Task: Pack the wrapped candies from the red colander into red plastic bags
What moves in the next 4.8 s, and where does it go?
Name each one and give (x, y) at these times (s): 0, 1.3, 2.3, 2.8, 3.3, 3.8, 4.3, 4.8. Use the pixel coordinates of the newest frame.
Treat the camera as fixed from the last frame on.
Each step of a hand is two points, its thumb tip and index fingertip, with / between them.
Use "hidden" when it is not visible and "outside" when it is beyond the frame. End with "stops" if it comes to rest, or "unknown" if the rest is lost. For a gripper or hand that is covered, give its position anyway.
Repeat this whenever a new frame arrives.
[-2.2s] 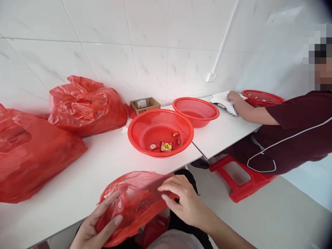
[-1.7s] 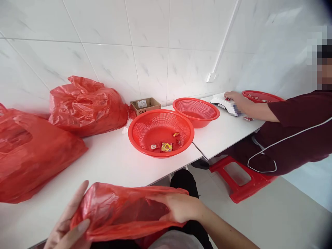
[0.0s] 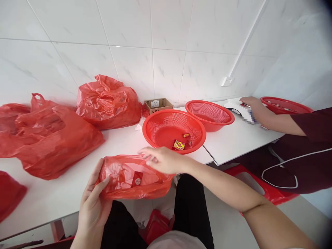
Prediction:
red plastic bag: (136, 177) (136, 177) (129, 171) (132, 173) (131, 171) (128, 175) (130, 176) (128, 179)
yellow and red wrapped candy: (179, 145) (136, 169) (129, 169) stops
small red and gold wrapped candies: (188, 138) (188, 138) (188, 138) (182, 137) (168, 131) (140, 154) (140, 171) (142, 172)
left hand: (112, 172)/(103, 158) (112, 166)/(104, 152) (112, 171)/(108, 159) (111, 180)/(104, 167) (110, 181)/(104, 169) (108, 183)/(102, 170) (106, 187)/(101, 175) (107, 183)/(99, 172)
right hand: (148, 160)/(138, 152) (140, 170)/(130, 165) (138, 161)/(131, 156) (180, 140)/(178, 131) (168, 131)/(167, 130) (138, 157)/(139, 159) (172, 148)/(169, 143) (174, 166)/(168, 161)

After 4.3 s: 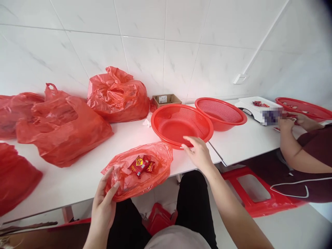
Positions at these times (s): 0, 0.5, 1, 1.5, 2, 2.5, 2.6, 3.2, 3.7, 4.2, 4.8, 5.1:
red plastic bag: (139, 171) (137, 173) (136, 173) (124, 174) (109, 217) (140, 215) (149, 216) (157, 228) (156, 223) (160, 219) (167, 217) (166, 211)
red plastic colander: (182, 126) (183, 132) stops
small red and gold wrapped candies: (150, 167) (151, 168) (151, 168) (138, 186) (114, 217) (159, 209) (168, 207) hidden hidden hidden hidden hidden
left hand: (117, 180)/(111, 167) (118, 176)/(110, 165) (117, 179)/(101, 168) (71, 191)/(61, 195) (63, 195)/(56, 200) (75, 212)/(72, 211) (98, 211)/(98, 209) (166, 228)/(166, 194) (152, 197)/(158, 208) (154, 221)/(162, 222) (160, 209)/(167, 195) (156, 222)/(166, 214)
right hand: (183, 146)/(180, 141) (185, 164)/(178, 159) (183, 173)/(178, 168) (177, 152)/(175, 156) (140, 215)/(141, 192) (179, 179)/(180, 176) (175, 184)/(178, 183) (161, 233)/(157, 229) (164, 211)/(165, 211) (158, 193)/(149, 196) (169, 190)/(178, 198) (176, 180)/(182, 187)

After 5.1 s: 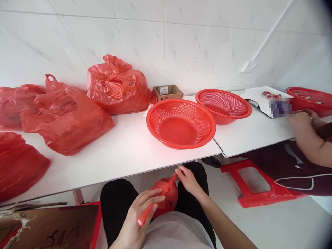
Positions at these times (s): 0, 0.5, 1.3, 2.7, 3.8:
red plastic bag: (164, 196) (158, 206) (166, 195) (151, 205) (150, 199)
left hand: (154, 205)/(164, 198) (159, 191)/(162, 172) (169, 192)/(170, 196) (156, 185)/(154, 203) (148, 186)/(144, 185)
right hand: (175, 168)/(180, 175) (152, 198)/(158, 197) (160, 177)/(173, 181) (155, 177)/(156, 159) (154, 197)/(155, 197)

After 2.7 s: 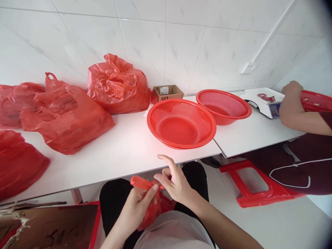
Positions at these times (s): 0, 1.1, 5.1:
red plastic colander: (224, 106) (224, 106) (237, 103)
left hand: (157, 185)/(155, 203) (149, 185)/(144, 184) (139, 144)/(138, 138)
right hand: (156, 176)/(157, 158) (155, 197)/(156, 197) (227, 126)/(231, 123)

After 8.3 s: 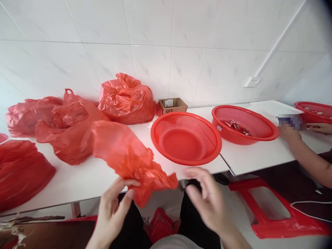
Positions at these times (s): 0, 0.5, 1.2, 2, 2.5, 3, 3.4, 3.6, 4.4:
red plastic bag: (132, 160) (145, 195) (166, 206) (188, 181) (198, 170) (175, 179) (151, 187) (155, 194) (144, 178)
red plastic colander: (186, 138) (186, 138) (186, 138) (186, 138) (220, 126) (234, 120) stops
red plastic colander: (244, 124) (244, 124) (244, 124) (259, 123) (291, 122) (216, 168) (196, 137) (193, 135) (193, 135)
red candy with white edges: hidden hidden hidden (249, 119) (280, 135) (219, 161) (204, 142) (199, 141) (199, 141)
red and white patterned candy: hidden hidden hidden (242, 132) (288, 153) (237, 186) (203, 155) (198, 153) (198, 153)
left hand: (133, 186)/(138, 185) (122, 206)/(121, 211) (151, 199)/(154, 198) unknown
right hand: (192, 184)/(190, 170) (179, 181)/(183, 187) (190, 188)/(188, 184) (250, 147)/(258, 146) (313, 175)/outside (273, 186)/(278, 180) (214, 167)/(225, 155) (203, 179)/(207, 171) (160, 181)/(160, 169)

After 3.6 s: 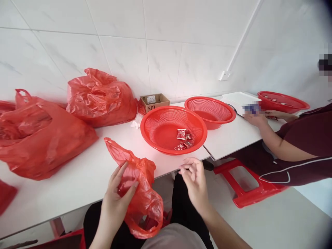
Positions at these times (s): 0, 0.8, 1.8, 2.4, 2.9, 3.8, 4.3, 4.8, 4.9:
red plastic bag: (139, 192) (128, 179) (125, 182) (136, 179) (127, 192) (133, 178) stops
red candy with white edges: (182, 134) (182, 134) (182, 134) (182, 134) (173, 129) (154, 145) (141, 170) stops
red and white patterned candy: (181, 147) (181, 147) (181, 147) (181, 147) (181, 147) (181, 147) (181, 147) (176, 139) (172, 136)
left hand: (136, 178)/(127, 162) (105, 187)/(97, 183) (89, 172)/(86, 177) (109, 172)/(112, 170) (99, 201)/(100, 191) (109, 178)/(107, 168) (114, 182)/(109, 171) (110, 183)/(107, 173) (110, 183)/(107, 173)
right hand: (183, 169)/(187, 161) (146, 178)/(145, 167) (147, 180)/(134, 171) (152, 186)/(150, 189) (168, 134)/(165, 131) (153, 139)/(144, 137) (151, 150)/(145, 149) (178, 145)/(178, 143) (174, 140)/(174, 139)

